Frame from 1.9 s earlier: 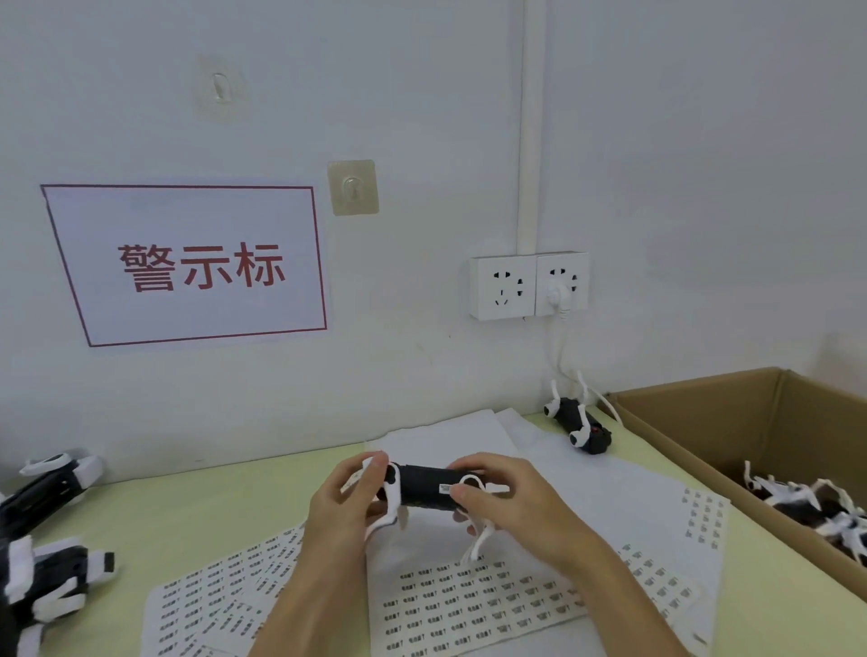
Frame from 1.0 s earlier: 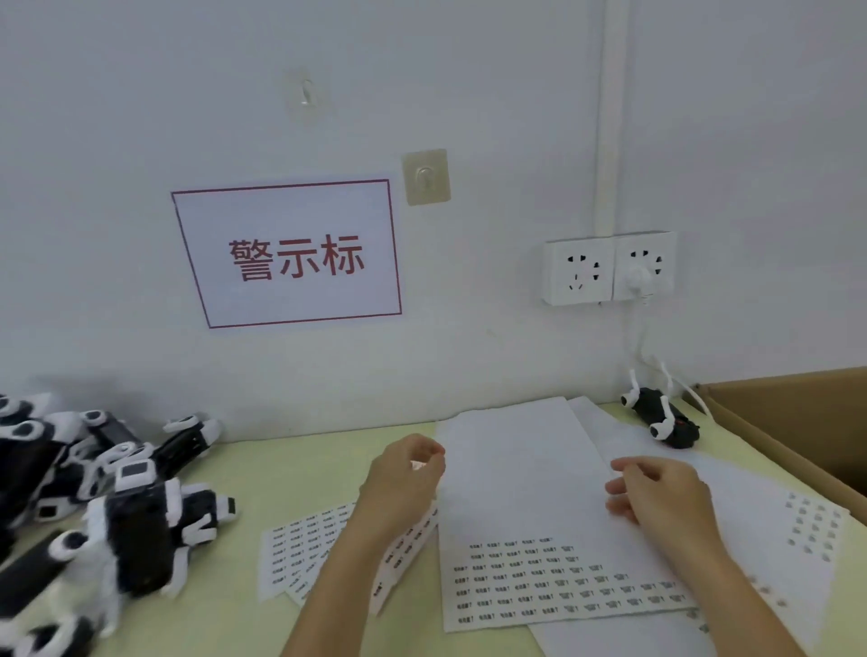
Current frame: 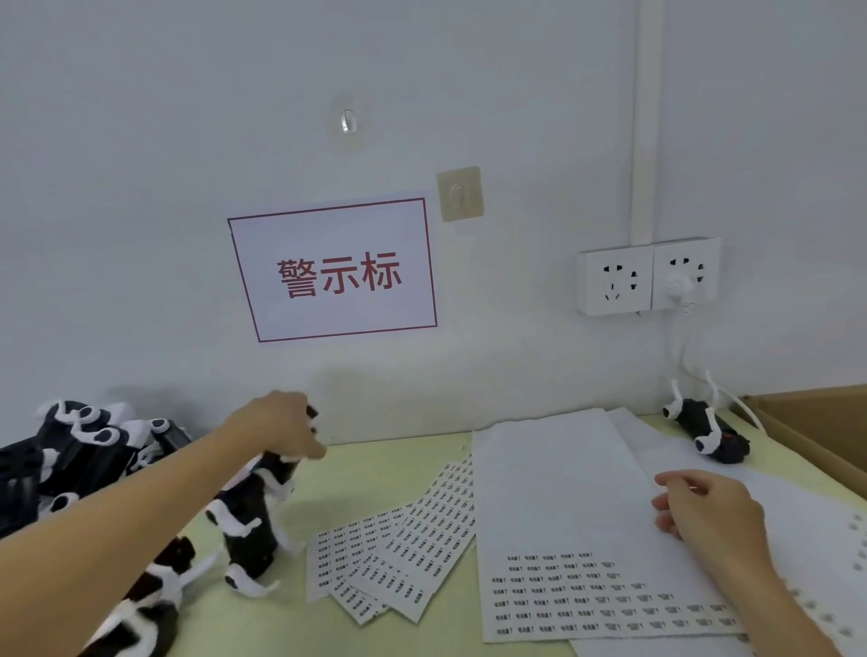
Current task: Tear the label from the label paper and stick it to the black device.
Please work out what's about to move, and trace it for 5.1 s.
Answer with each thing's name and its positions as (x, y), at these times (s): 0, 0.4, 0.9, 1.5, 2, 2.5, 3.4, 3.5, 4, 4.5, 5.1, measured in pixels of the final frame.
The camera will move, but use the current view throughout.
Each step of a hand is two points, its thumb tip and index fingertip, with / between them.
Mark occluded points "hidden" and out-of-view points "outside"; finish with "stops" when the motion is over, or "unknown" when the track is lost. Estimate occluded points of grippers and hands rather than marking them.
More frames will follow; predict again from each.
black robot dog toy with white legs: (280, 461) (437, 395) (489, 454) (468, 450) stops
large white label sheet: (576, 531) (576, 531) (576, 531) (576, 531) (548, 522) (559, 522) (571, 541) (570, 541) (566, 541) (564, 538) (555, 538)
left hand: (317, 449)/(300, 425) (408, 385)/(404, 386) (470, 456)/(457, 435) (554, 474)/(561, 445) (691, 600)/(647, 525) (684, 581)/(646, 508) (696, 560)/(676, 541) (693, 558)/(676, 542) (686, 551)/(681, 553) (686, 548)/(678, 558) (680, 546)/(670, 561)
right hand: (675, 484)/(654, 480) (693, 459)/(666, 446) (612, 455)/(590, 450) (670, 480)/(644, 458) (678, 520)/(672, 520) (710, 532)/(686, 515) (690, 553)/(682, 557) (689, 555)/(679, 561) (686, 551)/(675, 561) (687, 548)/(672, 558) (682, 548)/(668, 564)

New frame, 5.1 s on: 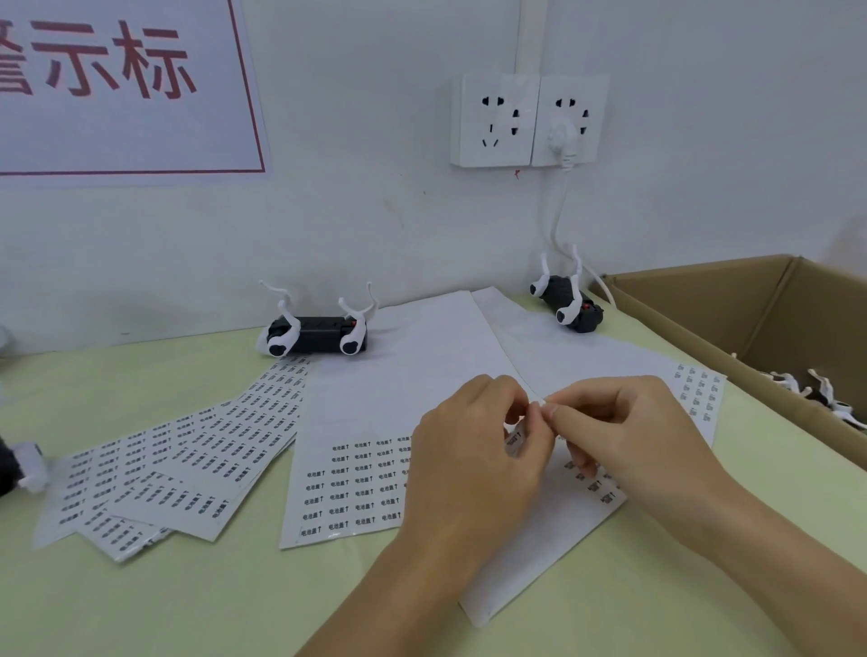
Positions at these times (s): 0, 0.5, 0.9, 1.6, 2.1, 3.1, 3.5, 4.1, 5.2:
black robot dog toy with white legs: (317, 335) (317, 335) (317, 335) (317, 335) (317, 335) (317, 335) (319, 336) (310, 354) (522, 378)
large white label sheet: (406, 417) (409, 416) (410, 416) (419, 398) stops
left hand: (540, 405)/(528, 423) (544, 410)/(537, 424) (536, 408)/(534, 423) (505, 392)/(502, 405) (513, 423)/(515, 432) (287, 292)/(224, 319) (284, 332)/(284, 310) (300, 365)/(303, 318) (572, 406)/(553, 396)
right hand: (541, 408)/(526, 426) (550, 407)/(536, 432) (549, 409)/(541, 435) (542, 422)/(507, 427) (546, 423)/(524, 426) (574, 376)/(551, 382) (572, 373)/(556, 378) (557, 388)/(539, 390) (570, 362)/(565, 358)

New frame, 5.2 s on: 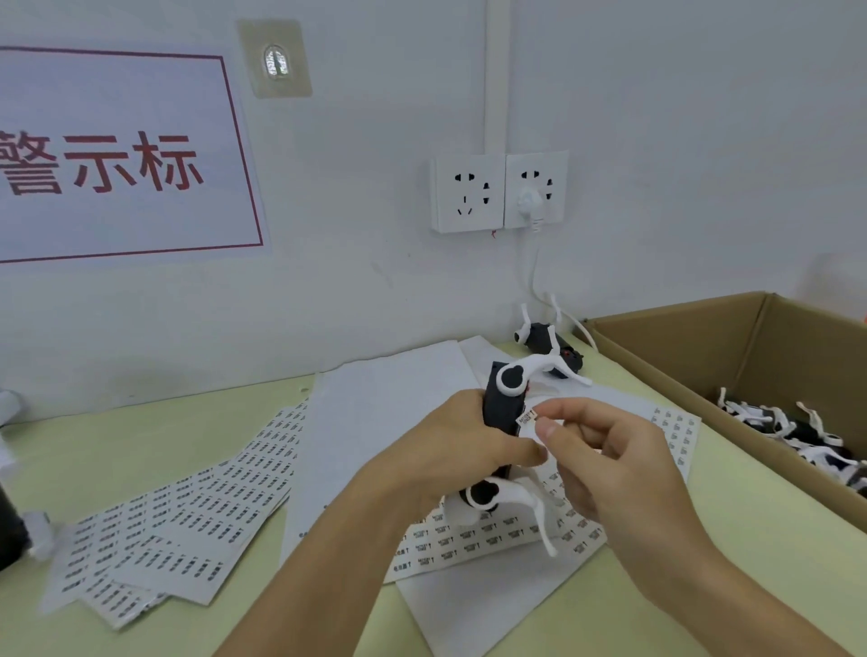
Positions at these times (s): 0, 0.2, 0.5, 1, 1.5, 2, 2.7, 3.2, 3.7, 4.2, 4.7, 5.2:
black robot dog toy with white legs: (499, 431) (507, 439) (516, 441) (518, 443) (520, 442) (520, 447) (519, 445) (521, 445) (525, 444) (523, 444) (523, 438) (521, 435)
small white printed label: (527, 417) (532, 415) (545, 413) (543, 424) (544, 422) (544, 419) (542, 418) (544, 417) (544, 414) stops
left hand: (541, 459)/(524, 450) (538, 472)/(541, 454) (557, 468)/(532, 455) (558, 460)/(553, 372) (553, 451)/(552, 368) (547, 421)/(561, 380) (548, 420)/(563, 390) (554, 423)/(570, 390) (560, 420)/(571, 387) (555, 419)/(571, 382) (544, 423)/(569, 379) (522, 411)/(570, 382)
right hand: (534, 419)/(527, 417) (535, 417)/(530, 421) (550, 410)/(541, 420) (542, 424)/(544, 439) (544, 423)/(547, 439) (545, 416)/(530, 424) (549, 409)/(535, 419) (551, 404)/(546, 407) (552, 406)/(552, 411) (534, 418)/(533, 436) (538, 411)/(547, 429) (540, 421)/(549, 425)

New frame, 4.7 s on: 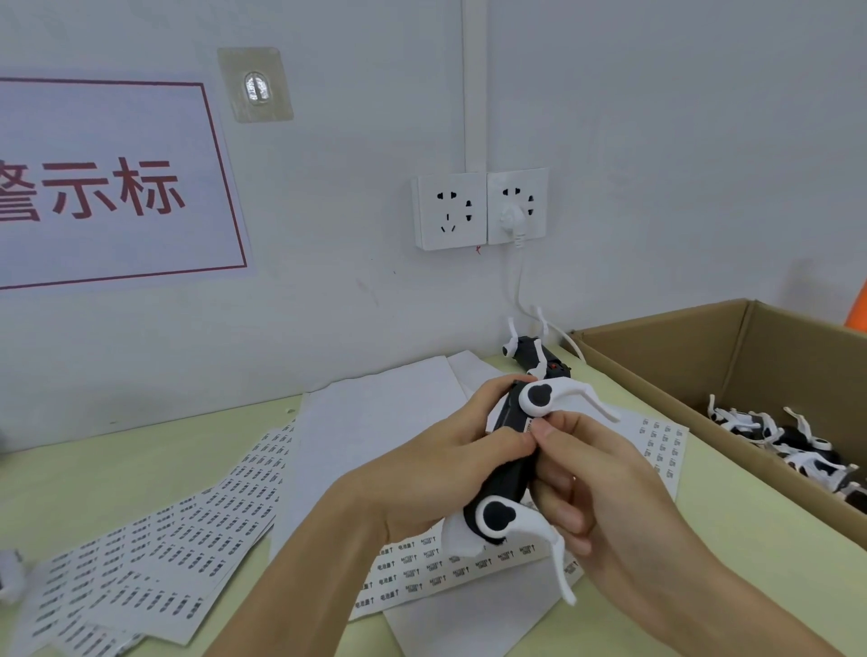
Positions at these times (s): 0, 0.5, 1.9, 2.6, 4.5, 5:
black robot dog toy with white legs: (508, 458) (505, 455) (477, 459) (517, 405) hidden hidden
small white printed label: (528, 425) (527, 428) (505, 435) (546, 412) hidden hidden
left hand: (528, 442)/(552, 395) (506, 430)/(554, 398) (509, 446)/(537, 388) (491, 398)/(480, 398) unknown
right hand: (521, 429)/(531, 447) (523, 440)/(533, 443) (550, 425)/(539, 395) (575, 406)/(562, 388) unknown

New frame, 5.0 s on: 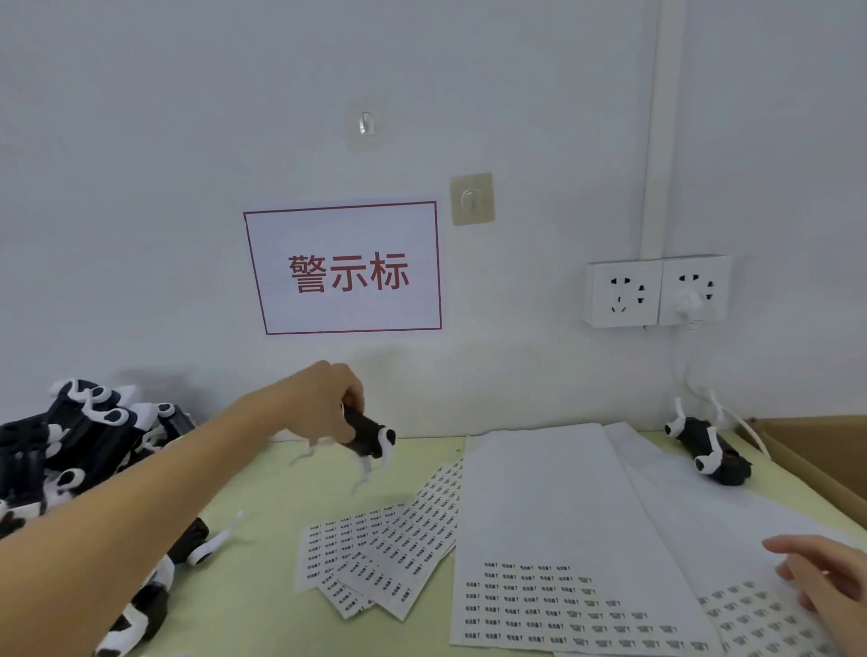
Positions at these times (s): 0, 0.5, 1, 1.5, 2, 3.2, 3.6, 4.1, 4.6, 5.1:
black robot dog toy with white legs: (355, 431) (526, 491) (528, 497) (514, 486) stops
large white label sheet: (555, 539) (555, 539) (555, 539) (555, 539) (547, 537) (540, 547) (536, 543) (534, 546) (546, 547) (546, 547)
left hand: (346, 430)/(356, 418) (520, 519)/(532, 480) (536, 528)/(497, 468) (517, 495)/(461, 445) outside/(661, 595) (648, 578)/(646, 578) (643, 585)/(646, 591) (638, 584)/(640, 607) (594, 544)/(603, 562) (627, 579)/(618, 587)
right hand: (789, 573)/(759, 566) (785, 561)/(757, 557) (785, 569)/(752, 563) (747, 575)/(727, 565) (675, 599)/(657, 560) (662, 585)/(667, 528) (644, 593)/(648, 548) (650, 595)/(641, 563) (659, 574)/(637, 588) (645, 585)/(615, 589)

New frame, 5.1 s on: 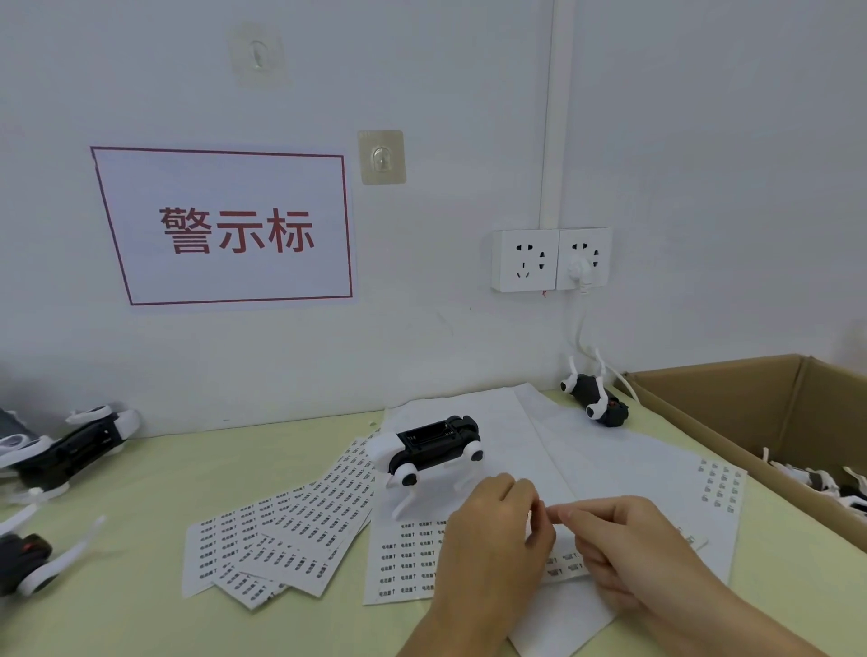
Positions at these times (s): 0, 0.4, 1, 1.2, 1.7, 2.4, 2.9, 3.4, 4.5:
black robot dog toy with white legs: (433, 444) (433, 444) (433, 444) (441, 437) (435, 447) (549, 503) stops
small white printed label: hidden hidden (575, 465) (582, 460) (575, 473) (568, 482) (573, 487) (566, 493) (566, 488)
left hand: (542, 512)/(535, 521) (539, 539)/(530, 538) (502, 479)/(505, 439) (469, 458)/(463, 409) (451, 455)/(429, 462) (579, 519)/(558, 439) (575, 514)/(559, 442) (579, 512)/(564, 438) (577, 503)/(563, 437)
right hand: (557, 514)/(532, 523) (554, 511)/(528, 510) (587, 483)/(570, 471) (597, 480)/(578, 466) (576, 496)/(565, 481) (576, 475)/(564, 475) (574, 476)/(570, 484) (572, 483)/(563, 489) (573, 481)/(567, 494)

